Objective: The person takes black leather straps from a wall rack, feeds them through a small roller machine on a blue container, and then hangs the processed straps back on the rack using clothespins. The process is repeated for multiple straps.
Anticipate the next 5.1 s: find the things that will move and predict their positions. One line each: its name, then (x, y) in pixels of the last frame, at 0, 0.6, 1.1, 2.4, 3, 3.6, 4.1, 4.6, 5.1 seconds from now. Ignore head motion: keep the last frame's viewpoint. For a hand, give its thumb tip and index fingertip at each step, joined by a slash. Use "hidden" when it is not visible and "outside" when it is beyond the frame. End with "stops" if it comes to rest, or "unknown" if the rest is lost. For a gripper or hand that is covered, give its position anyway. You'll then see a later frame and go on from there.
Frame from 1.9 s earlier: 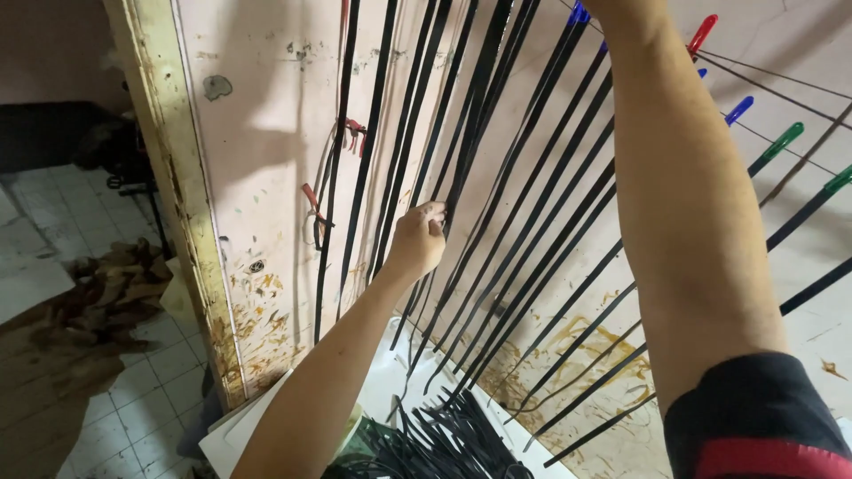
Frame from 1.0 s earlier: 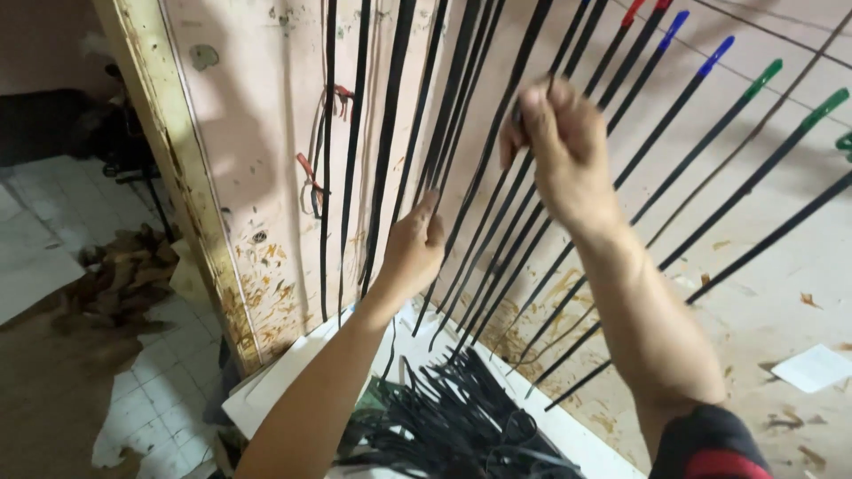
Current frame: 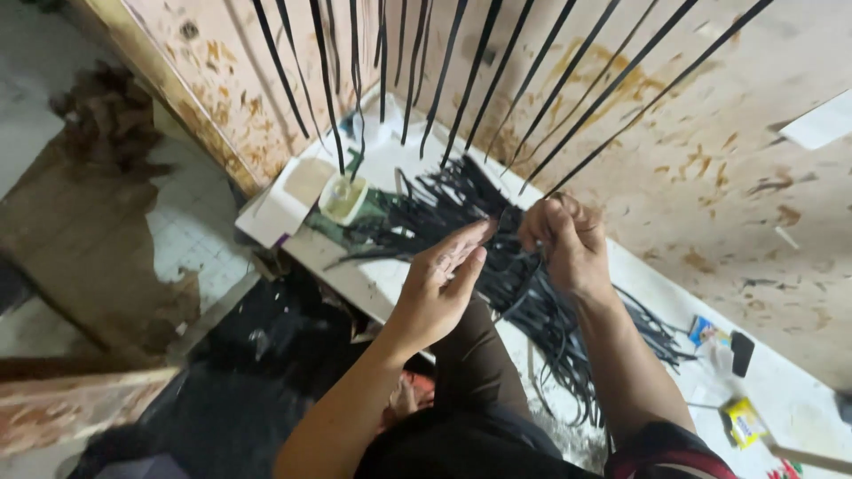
black leather strap: hidden hidden hidden hidden (562, 328) (599, 363) (604, 371) (634, 417) (691, 465)
left hand: (482, 250)/(491, 218) (461, 265)/(462, 246) (488, 319)/(489, 310) (570, 396)/(564, 408) (563, 359)/(558, 367) (599, 357)/(602, 349) (593, 365)/(598, 361) (615, 410)/(622, 406) (682, 460)/(691, 459)
right hand: (545, 201)/(542, 236) (474, 326)/(474, 321) (469, 366)/(472, 341) (563, 358)/(564, 360) (549, 332)/(559, 327) (591, 364)/(599, 365) (629, 407)/(641, 403) (659, 438)/(670, 436) outside

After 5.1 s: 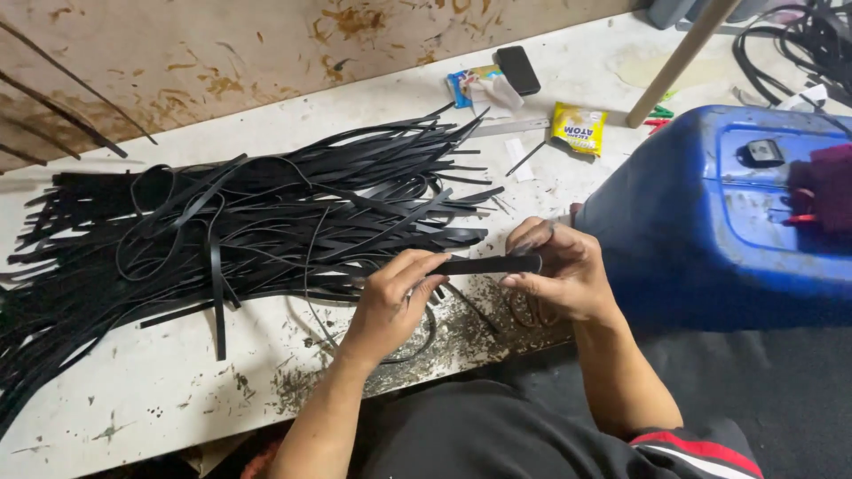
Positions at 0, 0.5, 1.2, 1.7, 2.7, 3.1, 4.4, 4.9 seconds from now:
black leather strap: (459, 266) (525, 174) (416, 247) (438, 240) (501, 203) (748, 206) outside outside
left hand: (444, 273)/(452, 258) (544, 233)/(555, 212) (384, 236)/(392, 231) (447, 243)/(450, 231) (457, 146)/(454, 185) (771, 186)/(717, 162) outside outside
right hand: (502, 280)/(518, 256) (503, 281)/(506, 286) (513, 276)/(517, 285) (511, 266)/(515, 272) (623, 293)/(622, 299) (797, 238)/(778, 233) outside outside

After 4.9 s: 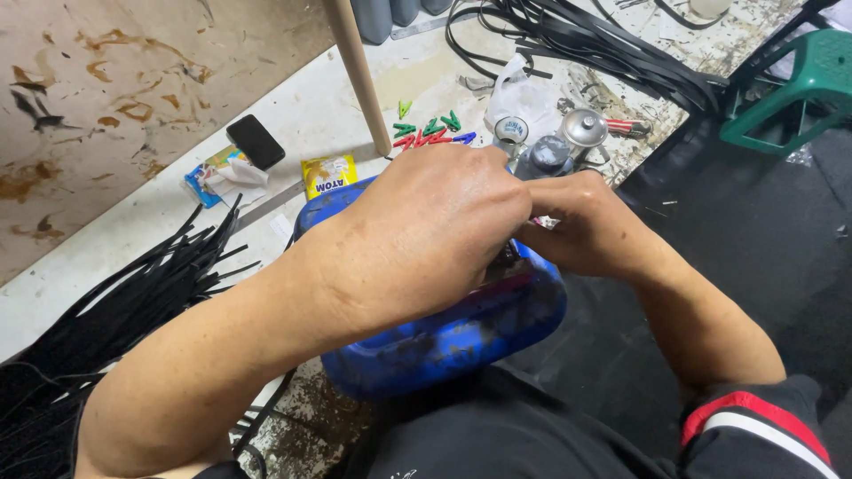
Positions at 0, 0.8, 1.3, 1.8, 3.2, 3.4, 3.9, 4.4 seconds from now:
black leather strap: (511, 251) (515, 251) (461, 243) (460, 243) (337, 265) (340, 267) (335, 275) (333, 278)
left hand: (480, 236)/(474, 239) (487, 237)/(480, 237) (444, 254)/(426, 251) (436, 252)/(427, 254) (472, 244)/(472, 249) stops
right hand: (516, 217)/(514, 223) (524, 218)/(516, 220) (490, 233)/(488, 228) (487, 235)/(494, 230) (526, 219)/(535, 226) (515, 221)/(523, 227) (517, 226)/(515, 224) (517, 227)/(512, 227)

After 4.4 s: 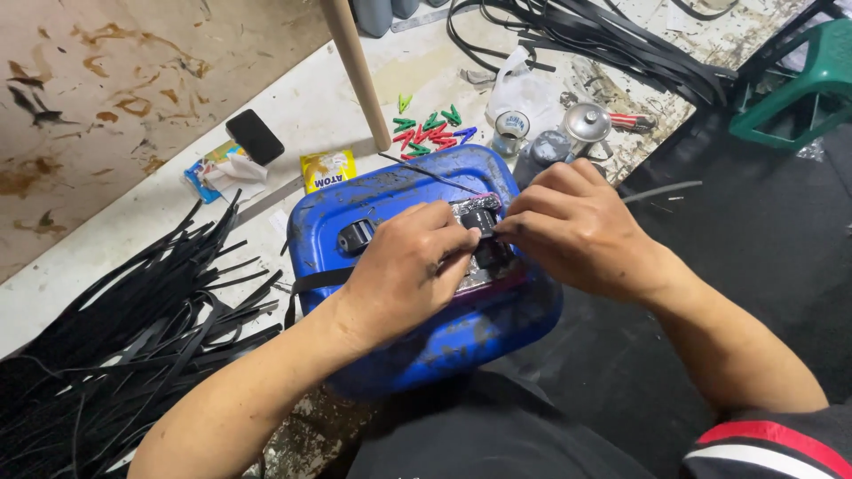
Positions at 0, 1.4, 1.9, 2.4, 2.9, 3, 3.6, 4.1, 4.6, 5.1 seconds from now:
black leather strap: (324, 279) (496, 235) (504, 237) (508, 234) (505, 230) (489, 237) (493, 238) (503, 235) stops
right hand: (512, 228)/(507, 228) (526, 230)/(531, 229) (534, 232)/(539, 230) (542, 232)/(547, 228) (530, 229)/(536, 224) (510, 230)/(515, 226) (521, 226)/(521, 231) (528, 229)/(533, 232) (534, 230)/(543, 229) (532, 228)/(540, 226)

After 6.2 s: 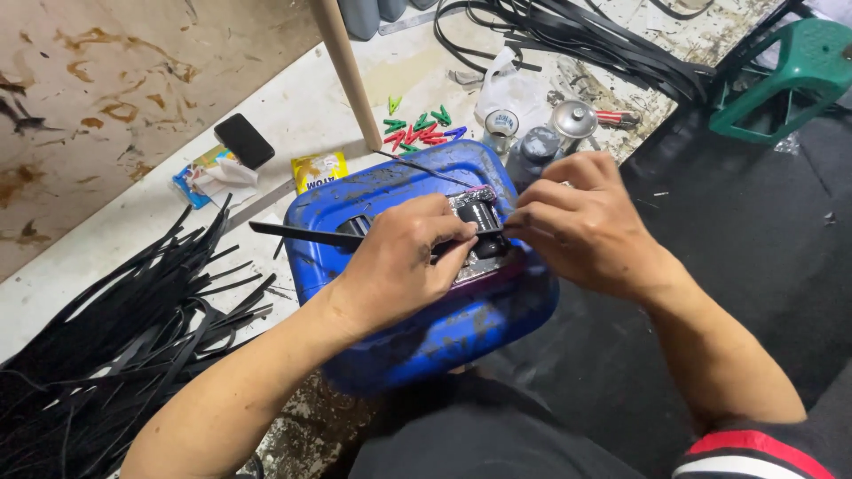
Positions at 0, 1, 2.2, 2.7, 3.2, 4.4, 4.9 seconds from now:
black leather strap: (493, 232) (509, 226) (502, 228) (521, 220) (545, 213) (536, 205) (543, 210)
left hand: (472, 238)/(470, 242) (471, 237)/(468, 242) (468, 240)/(470, 246) (470, 234)/(473, 239) (487, 218)/(492, 226) (499, 226)/(502, 207) (508, 230)/(510, 210)
right hand: (510, 224)/(517, 226) (525, 222)/(535, 219) (516, 216)/(525, 219) (533, 206)/(554, 213) (565, 194)/(591, 206) (576, 177)/(592, 205) (589, 189)/(606, 221)

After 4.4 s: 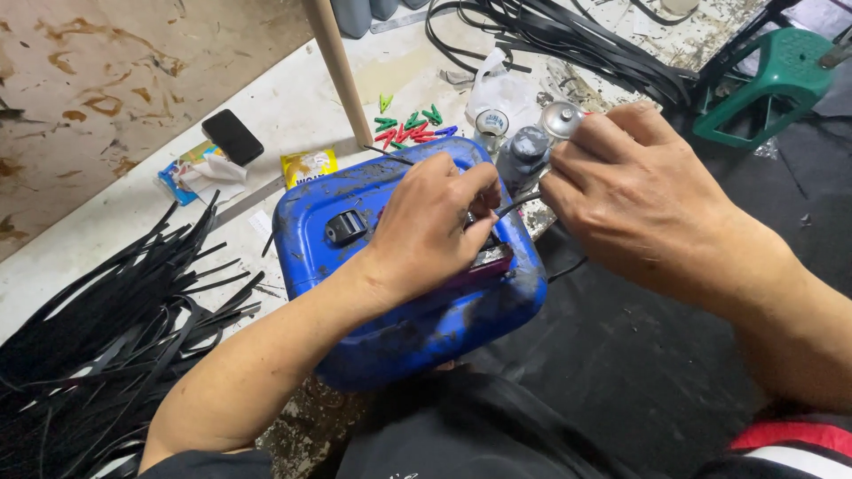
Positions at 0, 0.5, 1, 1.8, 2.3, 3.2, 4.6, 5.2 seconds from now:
black leather strap: (524, 200) (531, 204) (587, 278) (507, 469) outside outside outside outside
left hand: (488, 221)/(491, 202) (496, 224)/(499, 205) (553, 323)/(539, 316) outside outside outside outside outside
right hand: (564, 172)/(579, 200) (576, 183)/(592, 215) (616, 295)/(626, 302) outside/(533, 478) outside outside outside outside

